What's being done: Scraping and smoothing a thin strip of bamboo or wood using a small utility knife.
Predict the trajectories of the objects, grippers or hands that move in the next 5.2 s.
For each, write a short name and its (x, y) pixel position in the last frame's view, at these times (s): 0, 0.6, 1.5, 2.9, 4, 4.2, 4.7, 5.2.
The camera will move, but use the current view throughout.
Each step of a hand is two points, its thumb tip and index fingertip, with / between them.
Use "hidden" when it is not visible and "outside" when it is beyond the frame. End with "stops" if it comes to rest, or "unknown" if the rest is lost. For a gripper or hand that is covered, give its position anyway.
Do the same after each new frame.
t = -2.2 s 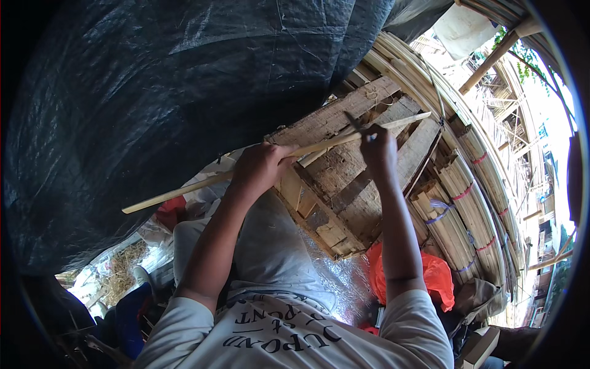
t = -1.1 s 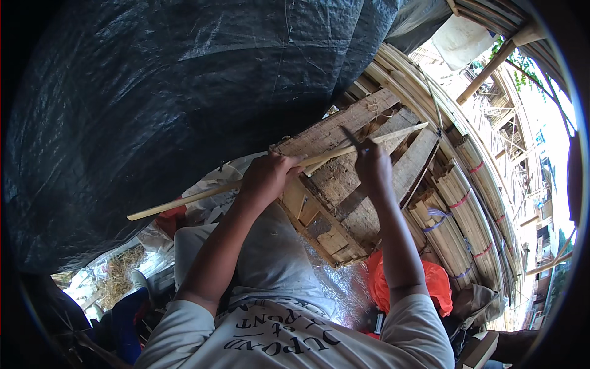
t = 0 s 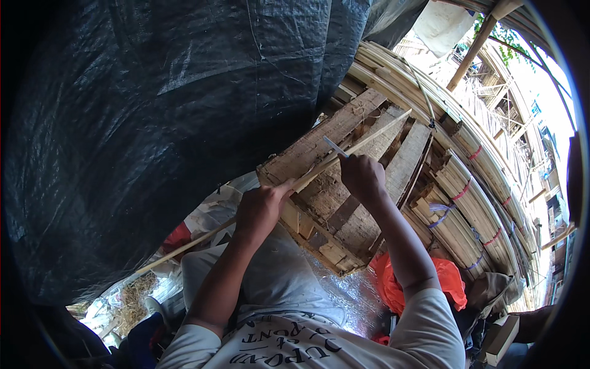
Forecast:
small blue-handled knife: (342, 153) (303, 172) (338, 158) (353, 144) (361, 142) (315, 177) (332, 165) (340, 159)
left hand: (290, 193)/(291, 181) (291, 191)/(292, 183) (297, 193)/(290, 194) (294, 192)/(292, 182) stops
right hand: (336, 162)/(348, 174) (303, 179)/(317, 188) (335, 163)/(345, 175) (353, 147)/(361, 159) (357, 149)/(365, 157) (320, 182)/(332, 185) (331, 171)/(338, 175) (339, 160)/(350, 175)

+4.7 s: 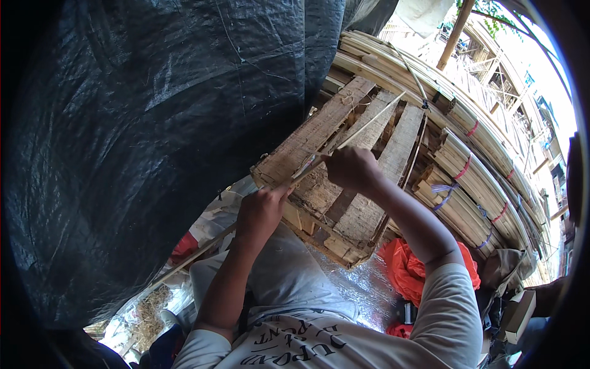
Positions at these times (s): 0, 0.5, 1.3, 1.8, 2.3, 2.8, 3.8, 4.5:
long thin bamboo strip: (289, 186) (288, 185) (286, 189) (288, 187) (288, 183) (299, 177) (292, 181) (291, 181)
small blue-handled knife: (324, 157) (331, 149) (320, 173) (343, 141) (308, 176) (357, 129) (353, 153) (340, 143)
left hand: (287, 192)/(286, 182) (287, 193)/(286, 183) (284, 196)/(282, 189) (286, 194)/(282, 189) (281, 195)/(277, 192) (282, 194)/(279, 189) (223, 236)/(221, 223) (294, 182)/(297, 167)
right hand: (324, 163)/(332, 166) (330, 150)/(345, 165) (324, 176)/(334, 179) (347, 152)/(355, 155) (323, 180)/(327, 178) (361, 140)/(366, 141) (364, 159)/(358, 124) (354, 151)/(347, 147)

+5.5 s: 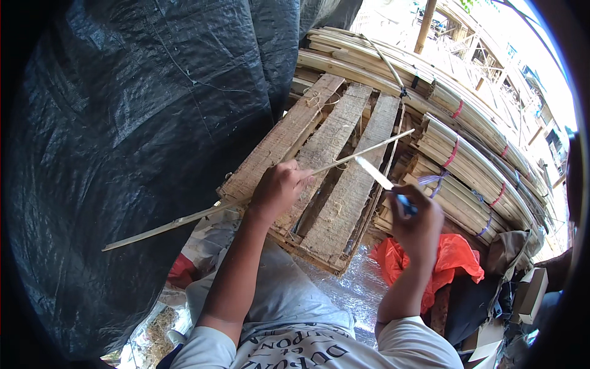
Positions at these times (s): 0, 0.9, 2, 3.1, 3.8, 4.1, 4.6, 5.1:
long thin bamboo strip: (272, 187) (275, 190) (285, 181) (286, 184) (281, 198) (283, 197) (285, 198) (302, 182)
small blue-handled knife: (384, 183) (325, 175) (377, 146) (332, 169) (382, 155) (381, 161) (318, 173) (365, 151)
left hand: (309, 177)/(312, 169) (310, 181)/(306, 177) (310, 176)/(306, 172) (303, 179)/(300, 176) (216, 232)/(214, 218) (231, 226)/(229, 218) (221, 230)/(217, 226) (250, 206)/(248, 199)
right hand: (391, 192)/(396, 192) (332, 182)/(331, 183) (375, 154)/(376, 153) (340, 178)/(343, 166) (376, 158)/(378, 153) (372, 164)/(375, 152) (324, 180)/(323, 167) (366, 157)/(366, 151)

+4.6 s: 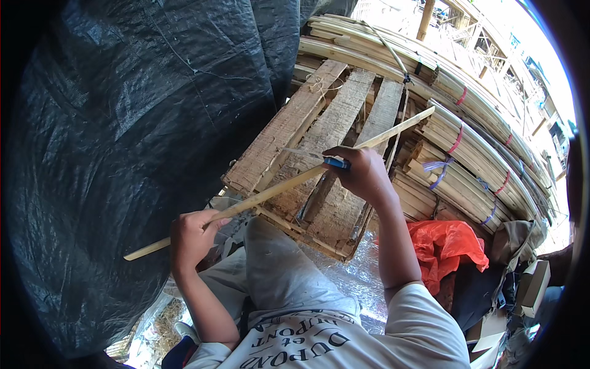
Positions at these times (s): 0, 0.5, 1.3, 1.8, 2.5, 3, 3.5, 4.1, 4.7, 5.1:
long thin bamboo strip: (288, 184) (305, 168) (329, 157) (331, 158) (337, 158) (336, 158) (336, 158) (331, 159) stops
small blue-handled knife: (321, 159) (368, 136) (403, 129) (387, 132) (406, 134) (407, 132) (409, 136) (401, 140) (396, 134) (370, 143)
left hand: (225, 220)/(220, 215) (253, 194)/(251, 187) (325, 163)/(320, 158) (324, 167)/(317, 162) (323, 169)/(318, 161) (325, 169)/(320, 162) (324, 171)/(319, 164) (325, 168)/(319, 163) (330, 165)/(320, 164) (331, 165)/(320, 163)
right hand: (326, 166)/(326, 153) (368, 142)/(369, 136) (401, 140)/(405, 133) (398, 136)/(397, 133) (401, 145)/(399, 141) (404, 143)/(403, 142) (408, 149)/(406, 146) (406, 141)/(410, 144) (397, 137)/(400, 144) (378, 144)/(381, 147)

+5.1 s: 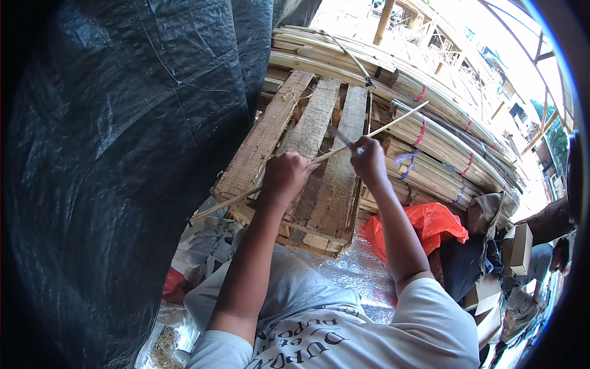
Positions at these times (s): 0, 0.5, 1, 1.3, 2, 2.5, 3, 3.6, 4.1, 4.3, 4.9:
long thin bamboo strip: (315, 161) (318, 160) (312, 159) (317, 161) (328, 158) (322, 159) (319, 162) (318, 162) (319, 162) (317, 164) (322, 160)
small blue-handled knife: (349, 143) (365, 133) (350, 130) (358, 133) (381, 135) (369, 133) (371, 137) (353, 146) (351, 149) (323, 157) (350, 149)
left hand: (319, 165)/(307, 165) (319, 164)/(309, 163) (289, 176)/(283, 171) (277, 183)/(274, 180) (291, 180)/(287, 175) (292, 176)/(285, 173) (284, 180)/(278, 178) stops
right hand: (357, 143)/(360, 145) (366, 134)/(370, 136) (346, 140)/(356, 134) (358, 138)/(364, 135) (378, 138)/(381, 143) (367, 137)/(369, 142) (362, 141)/(364, 143) (361, 149)/(361, 144) (354, 156)/(353, 153) (341, 161)/(340, 159) (355, 153)/(355, 152)

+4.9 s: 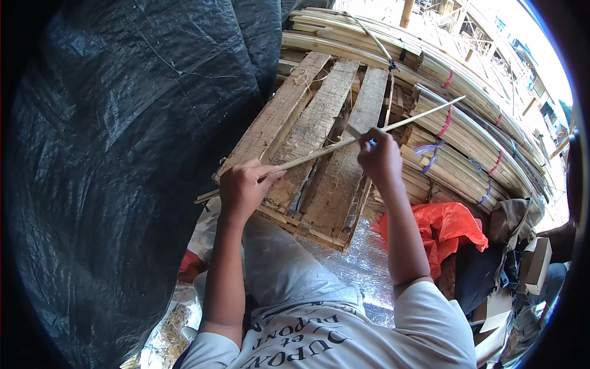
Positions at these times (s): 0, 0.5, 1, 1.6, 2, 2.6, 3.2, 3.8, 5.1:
long thin bamboo strip: (326, 149) (331, 147) (353, 153) (358, 147) (364, 146) (354, 152) (349, 154) (349, 155) (349, 161)
small blue-handled knife: (361, 137) (363, 137) (340, 150) (380, 134) (380, 132) (373, 136) (371, 143) (364, 147) (354, 151)
left hand: (281, 173)/(276, 167) (282, 172)/(277, 166) (319, 172)/(315, 165) (298, 180)/(293, 177) (307, 178)/(299, 174) (313, 179)/(304, 176) (315, 178)/(305, 176) (312, 178)/(302, 176) (299, 187)/(297, 178)
right hand: (367, 143)/(367, 141) (362, 145)/(361, 143) (345, 160)/(351, 151) (386, 143)/(387, 140) (381, 141)/(380, 140) (381, 141)/(381, 140) (381, 146)/(379, 145) (371, 150)/(370, 150) (365, 159)/(367, 160)

